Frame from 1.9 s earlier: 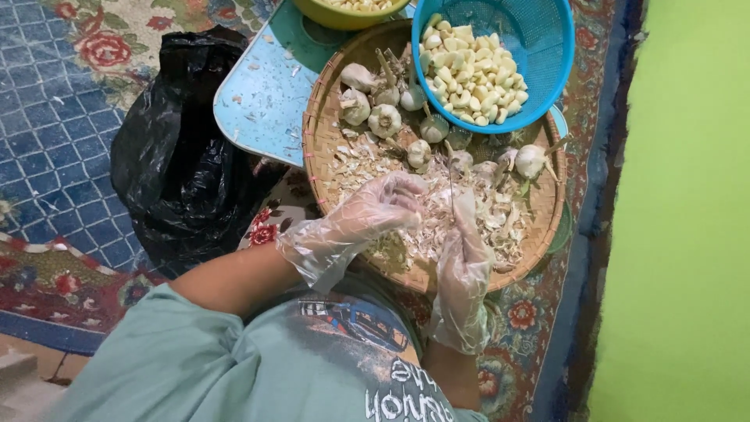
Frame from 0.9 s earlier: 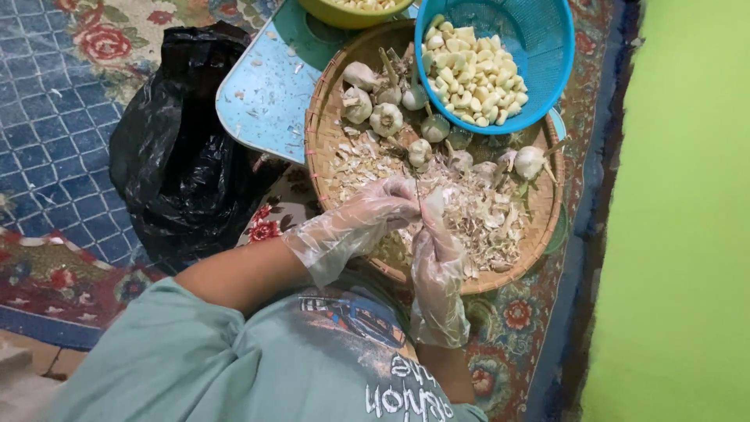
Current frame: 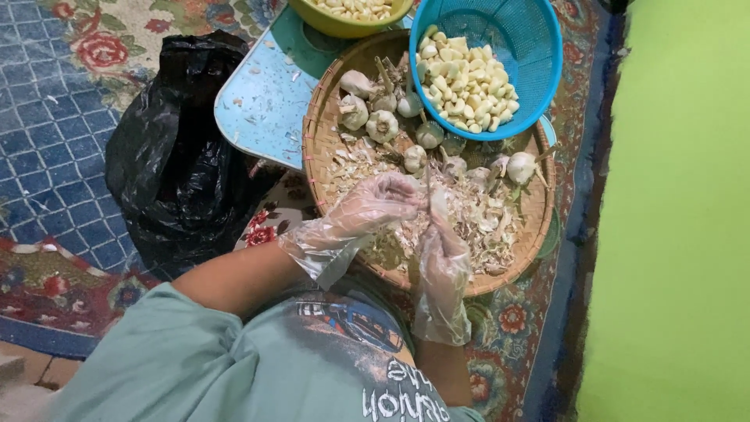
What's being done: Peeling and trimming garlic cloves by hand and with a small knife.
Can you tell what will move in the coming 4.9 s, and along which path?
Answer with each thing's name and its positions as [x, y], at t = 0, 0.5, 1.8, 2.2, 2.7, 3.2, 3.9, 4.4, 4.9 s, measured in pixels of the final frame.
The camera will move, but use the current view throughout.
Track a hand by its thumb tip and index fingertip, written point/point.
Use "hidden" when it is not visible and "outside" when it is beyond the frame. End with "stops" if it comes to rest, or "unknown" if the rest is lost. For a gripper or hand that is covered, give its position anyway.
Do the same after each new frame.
garlic clove: [422, 197] [410, 200] [412, 196] [412, 192] [428, 202] [416, 203] [422, 217] [420, 216] [423, 209]
left hand: [420, 216]/[417, 192] [419, 209]/[415, 177] [422, 209]/[423, 187] [408, 210]/[412, 181] [419, 214]/[425, 201] [417, 220]/[416, 200] [457, 238]/[440, 223] [430, 215]/[427, 208] [420, 217]/[423, 215]
right hand: [432, 236]/[423, 215] [422, 232]/[415, 207] [427, 231]/[420, 218] [440, 227]/[430, 211] [441, 225]/[434, 204] [431, 238]/[422, 213] [430, 244]/[422, 224] [432, 239]/[420, 214] [431, 246]/[423, 225]

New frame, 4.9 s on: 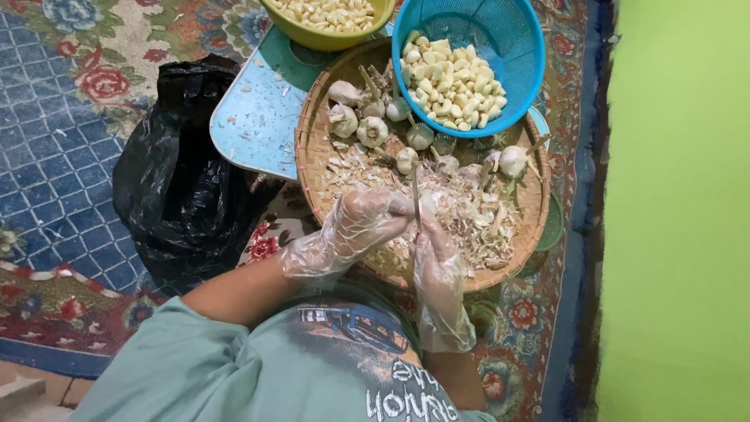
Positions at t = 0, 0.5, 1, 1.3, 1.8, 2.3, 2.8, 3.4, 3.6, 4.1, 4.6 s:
small red-handled knife: [416, 204] [420, 198] [423, 204] [429, 203] [458, 205] [451, 205] [450, 203] [472, 203] [503, 205] [537, 225] [524, 220]
garlic clove: [411, 211] [414, 208] [415, 205] [416, 199] [412, 194] hidden hidden hidden hidden hidden hidden
left hand: [409, 218]/[412, 216] [418, 213]/[417, 197] [423, 211]/[424, 201] [418, 206]/[423, 201] [410, 205]/[415, 197] [376, 74]/[390, 52] [366, 138]/[363, 145] [403, 144]/[409, 152] [403, 140]/[419, 156] [490, 182]/[515, 182] [454, 173]/[474, 161]
right hand: [427, 247]/[418, 226] [428, 239]/[421, 215] [429, 234]/[418, 210] [428, 231]/[417, 204] [456, 235]/[459, 211] [458, 233]/[460, 205] [458, 234]/[460, 207] [470, 232]/[477, 213] [499, 237]/[506, 231] [519, 248]/[536, 228] [511, 247]/[526, 226]

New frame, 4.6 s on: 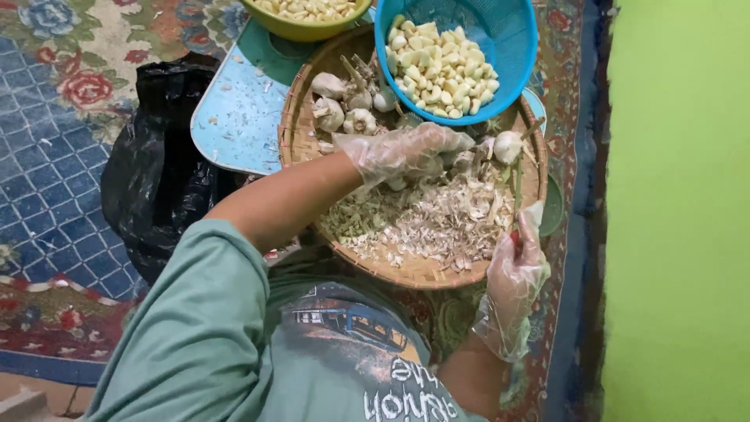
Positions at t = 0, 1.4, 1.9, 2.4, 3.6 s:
small red-handled knife: [517, 209] hidden hidden hidden [499, 153]
large garlic bulb with stem: [507, 147] [508, 146] hidden hidden [335, 143]
left hand: [444, 164]/[464, 150] [509, 129]/[523, 117] [514, 158]/[516, 140] [441, 65]/[439, 60] [408, 224]/[441, 192]
right hand: [505, 237]/[519, 215] [473, 273]/[463, 248] [451, 274]/[444, 238] [478, 249]/[466, 225] [448, 255]/[494, 179]

